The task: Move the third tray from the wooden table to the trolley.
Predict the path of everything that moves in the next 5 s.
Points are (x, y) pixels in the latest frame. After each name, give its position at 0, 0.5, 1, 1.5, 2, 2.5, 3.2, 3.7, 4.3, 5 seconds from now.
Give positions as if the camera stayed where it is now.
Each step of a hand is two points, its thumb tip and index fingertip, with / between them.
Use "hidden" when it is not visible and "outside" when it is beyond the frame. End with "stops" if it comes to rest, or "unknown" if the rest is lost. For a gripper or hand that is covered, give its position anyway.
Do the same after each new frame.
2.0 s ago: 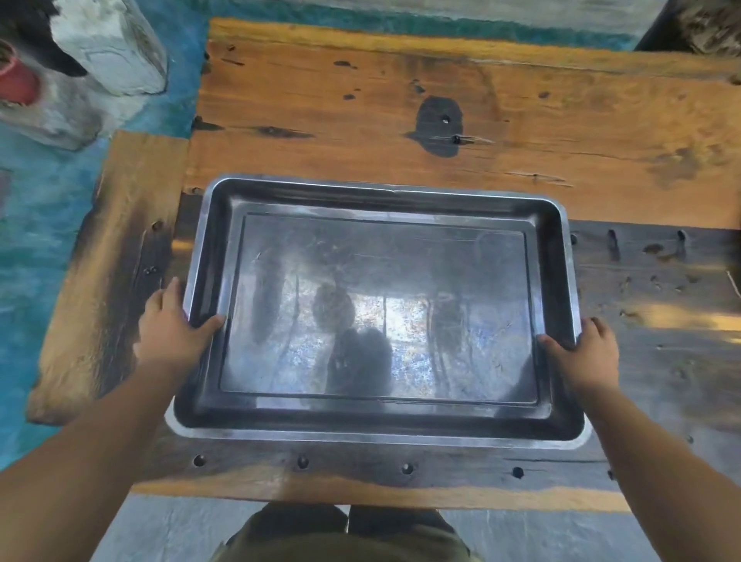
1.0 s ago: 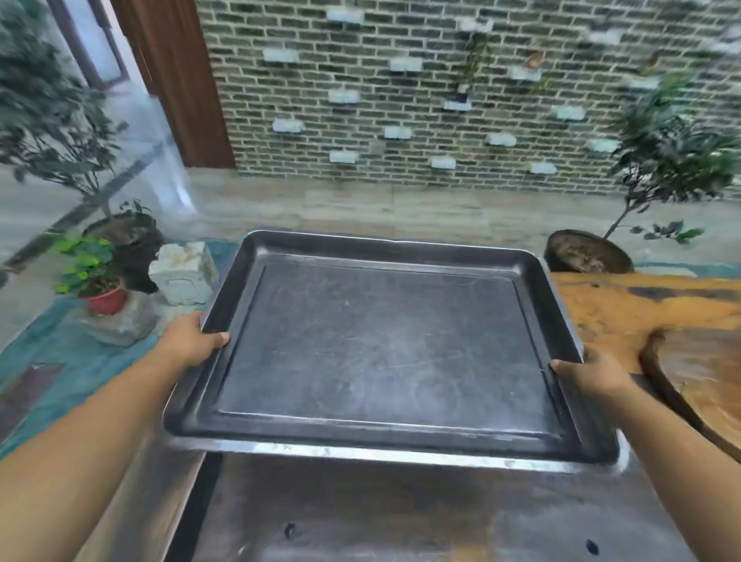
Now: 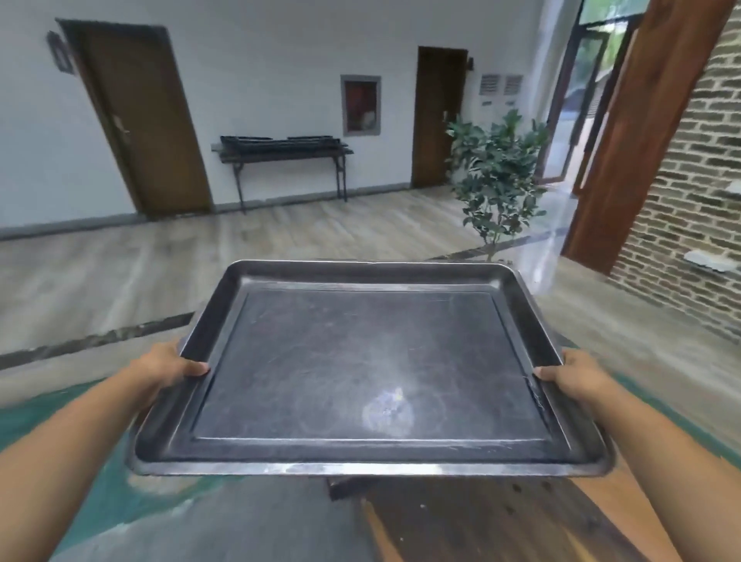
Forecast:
rectangular steel tray: (370, 363) (12, 428) outside outside outside outside outside outside outside outside
left hand: (207, 372)/(199, 362) outside unknown
right hand: (536, 378)/(540, 372) (237, 340)/(238, 331) outside outside outside outside outside outside outside outside

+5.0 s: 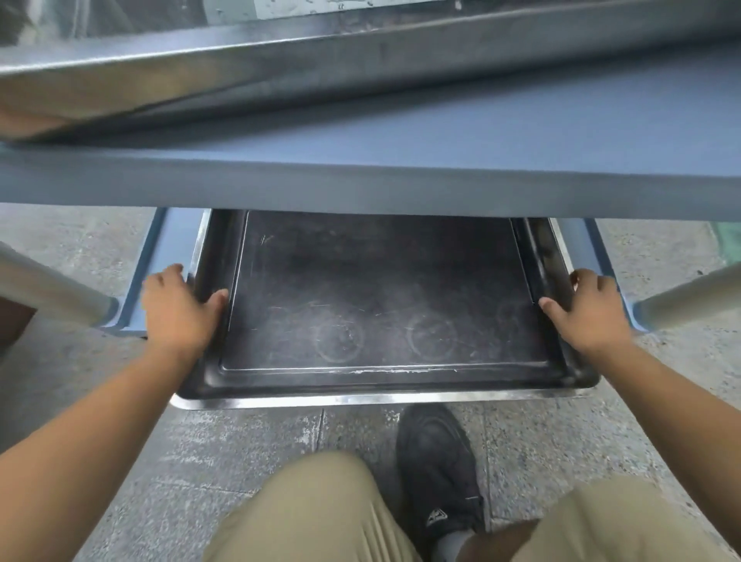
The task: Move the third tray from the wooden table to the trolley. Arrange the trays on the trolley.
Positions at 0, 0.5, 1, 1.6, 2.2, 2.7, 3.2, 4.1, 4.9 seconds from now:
rectangular steel tray: (382, 284) (381, 292) (392, 249) (394, 246) (386, 246) (373, 268) (302, 184) stops
left hand: (226, 294)/(178, 273) (309, 414)/(292, 349) (329, 357)/(309, 306) (342, 327)/(314, 286) (364, 310)/(323, 277) (358, 322)/(326, 294) (218, 313)/(215, 325) unknown
right hand: (541, 301)/(575, 282) (461, 405)/(476, 347) (465, 344)/(479, 302) (468, 305)/(476, 270) (471, 276)/(509, 246) (473, 295)/(504, 268) outside unknown

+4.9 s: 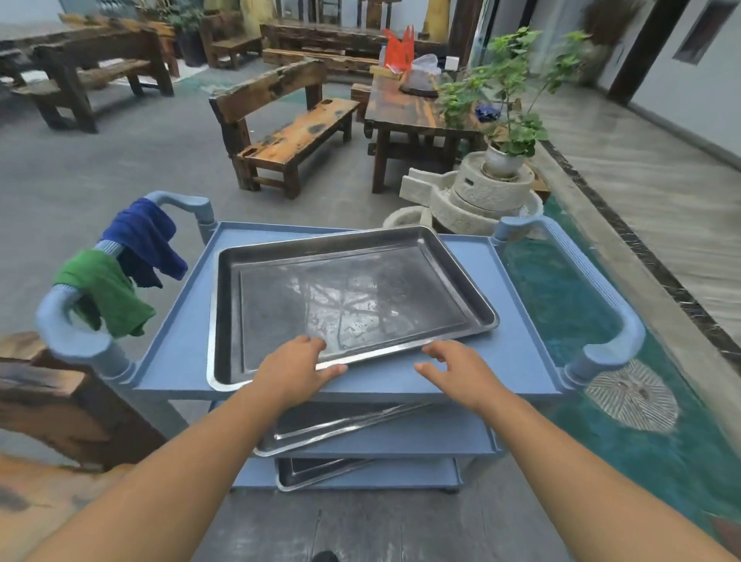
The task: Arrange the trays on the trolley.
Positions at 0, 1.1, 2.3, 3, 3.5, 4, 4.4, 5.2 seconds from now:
rectangular steel tray: (344, 305) (351, 308) (360, 324) (361, 320) (358, 325) stops
wet shiny steel tray: (342, 417) (342, 417) (342, 417) (342, 417) (342, 417) (342, 417) (343, 388) (355, 370)
left hand: (346, 364)/(324, 345) (348, 363)/(322, 339) (335, 395)/(319, 359) (337, 392)/(320, 362) (338, 469)/(325, 426) (338, 443)/(322, 415) (340, 436)/(323, 406) (331, 418)/(321, 396)
right hand: (418, 364)/(423, 351) (407, 354)/(407, 321) (401, 393)/(412, 357) (401, 392)/(414, 355) (422, 464)/(433, 405) (394, 442)/(406, 406) (381, 424)/(385, 389) (377, 423)/(390, 408)

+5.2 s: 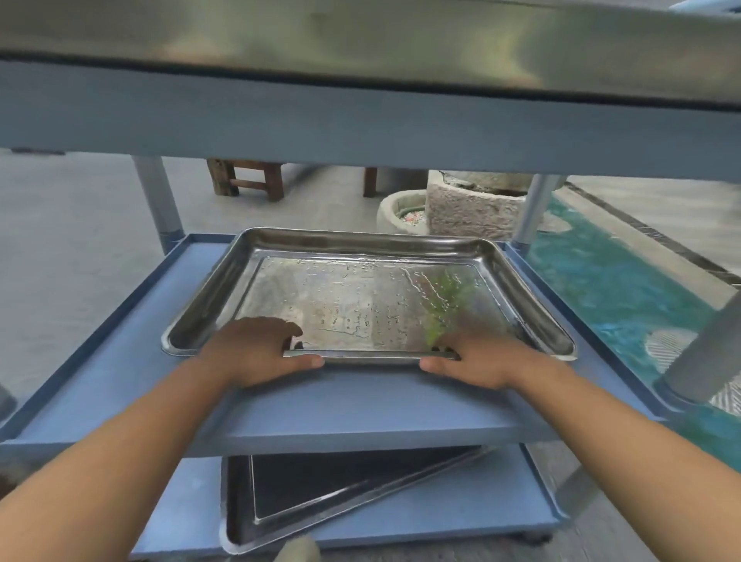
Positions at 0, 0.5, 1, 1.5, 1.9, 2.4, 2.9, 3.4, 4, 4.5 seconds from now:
rectangular steel tray: (342, 473) (342, 473) (342, 473) (342, 473) (342, 473) (342, 473) (360, 456) (363, 451) (366, 452) (364, 460)
wet shiny steel tray: (365, 301) (367, 306) (375, 328) (370, 331) (362, 329) stops
left hand: (323, 359)/(303, 337) (323, 371)/(301, 338) (317, 415)/(294, 377) (317, 427)/(295, 375) (312, 494)/(307, 468) (332, 534)/(311, 480) (330, 521)/(302, 484) (317, 492)/(299, 455) (325, 495)/(304, 452) (319, 528)/(297, 479)
right hand: (421, 361)/(435, 355) (438, 367)/(446, 353) (456, 417)/(458, 382) (469, 426)/(465, 385) (463, 509)/(448, 450) (416, 522)/(416, 470) (409, 481)/(417, 449) (395, 480)/(415, 456) (413, 484)/(429, 449) (417, 517)/(434, 474)

